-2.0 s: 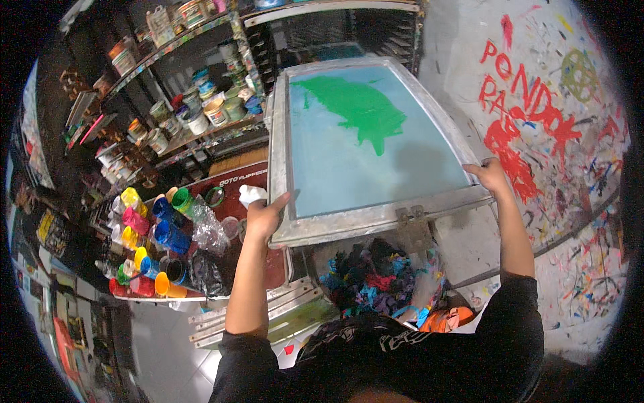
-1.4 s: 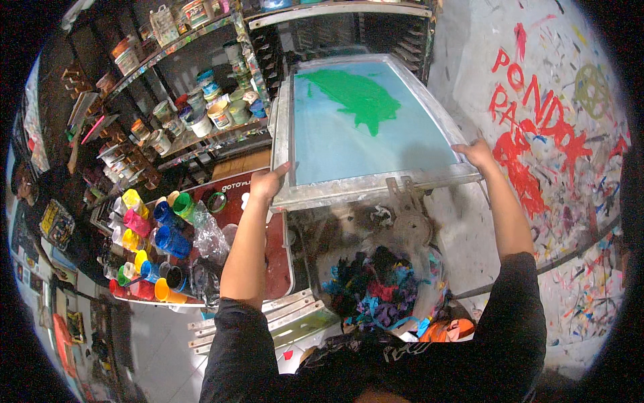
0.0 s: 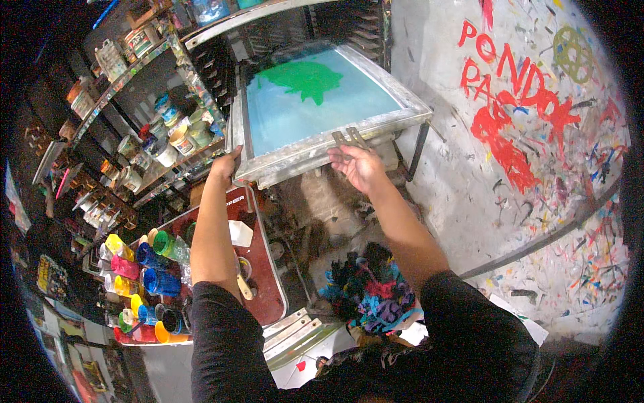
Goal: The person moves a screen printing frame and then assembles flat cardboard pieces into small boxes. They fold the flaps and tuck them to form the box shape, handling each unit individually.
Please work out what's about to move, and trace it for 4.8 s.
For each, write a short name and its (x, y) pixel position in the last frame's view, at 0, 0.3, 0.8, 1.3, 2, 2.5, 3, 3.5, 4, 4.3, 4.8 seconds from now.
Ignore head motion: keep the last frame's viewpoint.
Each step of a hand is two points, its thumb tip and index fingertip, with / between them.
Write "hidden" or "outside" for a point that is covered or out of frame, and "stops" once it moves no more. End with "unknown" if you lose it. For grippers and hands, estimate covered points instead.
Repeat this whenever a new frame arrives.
screen printing frame with green ink: (317, 101) (309, 94) (298, 86) (305, 86) (290, 103) (290, 103) (290, 103) (290, 103) (290, 103) (290, 103) hidden
left hand: (241, 145)/(240, 155) (237, 141)/(243, 148) (237, 163)/(250, 169) (232, 222)/(245, 226) (232, 329)/(238, 323) (274, 346)/(261, 340) (285, 351)/(271, 345) (258, 381)/(248, 375) outside outside outside
right hand: (342, 144)/(336, 141) (336, 132)/(333, 130) (328, 114)/(322, 113) (328, 117)/(324, 116) (341, 110)/(333, 113) (356, 103)/(363, 85) (359, 101)/(356, 86) (410, 259)/(414, 230) (338, 349)/(341, 329) (266, 368)/(262, 355) (241, 379)/(242, 374)

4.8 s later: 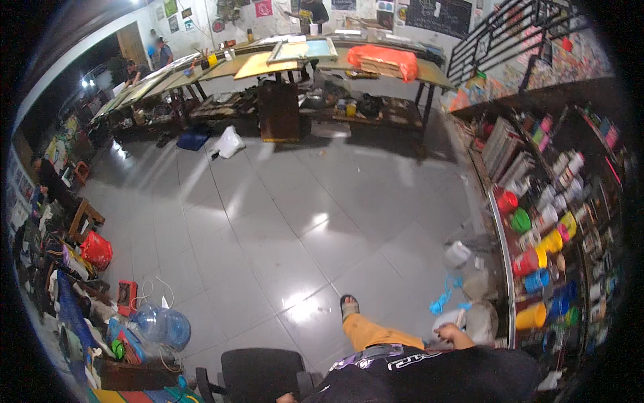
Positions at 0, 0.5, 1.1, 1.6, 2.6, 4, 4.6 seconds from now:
left hand: (298, 388)/(298, 393) (272, 284)/(272, 291) (235, 213)/(234, 221) (249, 98)/(247, 95) (274, 65)/(267, 70) (273, 62)/(271, 66) (274, 63)/(273, 65)
right hand: (437, 332)/(439, 332) (400, 260)/(405, 264) (360, 190)/(362, 192) (322, 111)/(323, 113) (335, 53)/(344, 58) stops

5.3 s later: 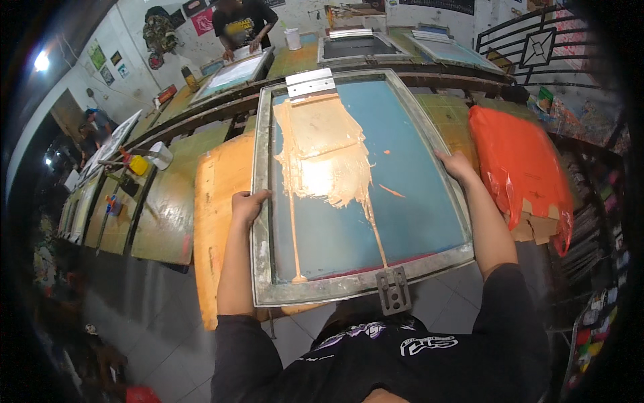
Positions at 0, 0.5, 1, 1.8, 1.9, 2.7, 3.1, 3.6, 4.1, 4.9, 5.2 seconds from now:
left hand: (267, 196)/(261, 200) (271, 197)/(267, 199) (273, 196)/(268, 200) (272, 199)/(267, 202) (272, 198)/(266, 201) (272, 193)/(265, 197) (272, 193)/(265, 198) (272, 194)/(261, 196) (195, 180)/(242, 161) (209, 309)/(192, 308) (241, 310)/(220, 305)
right hand: (434, 151)/(447, 160) (439, 152)/(457, 162) (442, 153)/(455, 165) (441, 154)/(457, 162) (441, 154)/(456, 162) (441, 151)/(456, 161) (441, 150)/(456, 162) (441, 150)/(456, 164) (463, 143)/(478, 139) (499, 237)/(498, 233) (486, 232)/(490, 225)

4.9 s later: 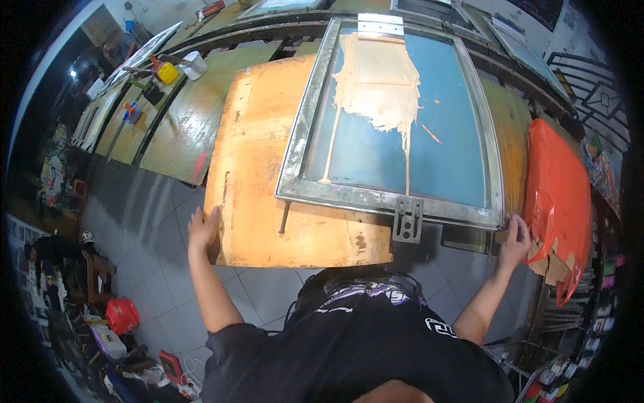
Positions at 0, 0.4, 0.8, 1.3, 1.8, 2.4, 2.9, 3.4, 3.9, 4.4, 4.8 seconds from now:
screen printing frame with peach ink: (399, 113) (399, 113) (404, 108) (399, 107) (396, 107) (398, 106) (401, 111) (410, 113) (405, 109) (417, 118) (417, 118)
left hand: (216, 208)/(197, 206) (252, 211)/(230, 203) (303, 146)/(286, 144) (304, 142)/(292, 141) (304, 139)/(291, 137) (195, 258)/(190, 268) (297, 145)/(280, 148) (302, 144)/(294, 142) (304, 146)/(295, 144) (284, 164)/(268, 152) (256, 188)/(240, 184)
right hand: (513, 216)/(513, 213) (503, 207)/(508, 203) (482, 174)/(487, 174) (481, 175)/(488, 173) (480, 171)/(488, 169) (507, 219)/(513, 215) (470, 159)/(477, 159) (479, 178)/(484, 174) (480, 175)/(485, 172) (499, 194)/(513, 184) (552, 269)/(558, 266)

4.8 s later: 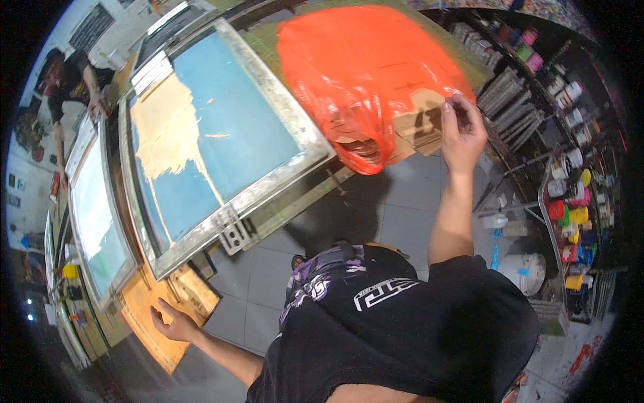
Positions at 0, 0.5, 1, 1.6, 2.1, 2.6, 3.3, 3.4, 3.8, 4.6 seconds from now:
orange plastic bag of flat cardboard: (370, 81) (376, 85) (375, 84) (381, 67) (380, 73) (392, 63) stops
die-cut cardboard box blank: hidden hidden hidden (461, 63) (461, 63) (426, 67) (438, 58) (442, 57) (474, 77) (451, 97)
left hand: (160, 300)/(152, 305) (250, 240)/(239, 233) (369, 163)/(337, 144) (341, 124)/(329, 116) (392, 116)/(380, 113) (433, 91)/(418, 81) (434, 75)/(413, 66) (439, 77)/(417, 64) (455, 116)/(461, 90) (494, 170)/(496, 149)
right hand: (446, 107)/(451, 98) (471, 144)/(479, 136) (476, 112)/(470, 112) (484, 42)/(477, 43) (471, 51)/(469, 45) (489, 66)/(489, 59) (496, 78)/(495, 73) (496, 81)/(494, 76) (489, 102)/(486, 96) (502, 109)/(491, 103)

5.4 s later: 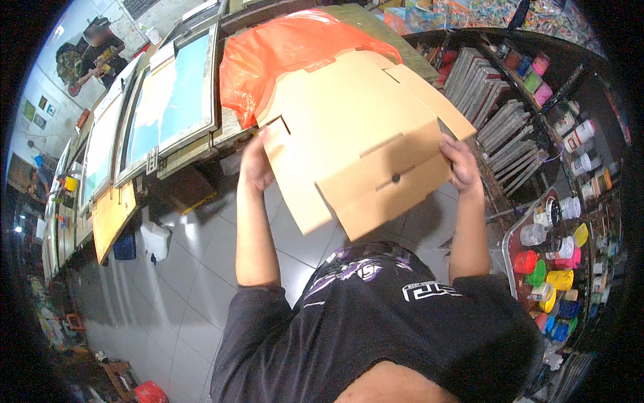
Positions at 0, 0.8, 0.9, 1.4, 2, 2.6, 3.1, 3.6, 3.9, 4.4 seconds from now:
die-cut cardboard box blank: (357, 131) (436, 165) (438, 167) (447, 154) (423, 150) (474, 170) (447, 132) (480, 141) (485, 134) (498, 48)
left hand: (263, 127)/(278, 124) (386, 187)/(395, 176) (386, 193)/(396, 183) (379, 171)/(353, 134) (386, 169)/(384, 155) (443, 210)/(435, 196) (423, 190)/(416, 166) (295, 121)/(264, 88) (286, 112)/(280, 89) (283, 111)/(263, 81)
right hand: (440, 142)/(431, 130) (510, 154)/(492, 135) (511, 155)/(493, 138) (489, 140)/(480, 126) (470, 124)/(463, 121) (493, 152)/(469, 141) (488, 159)/(482, 147) (513, 168)/(514, 158) (518, 161)/(520, 153) (549, 97)/(546, 89)

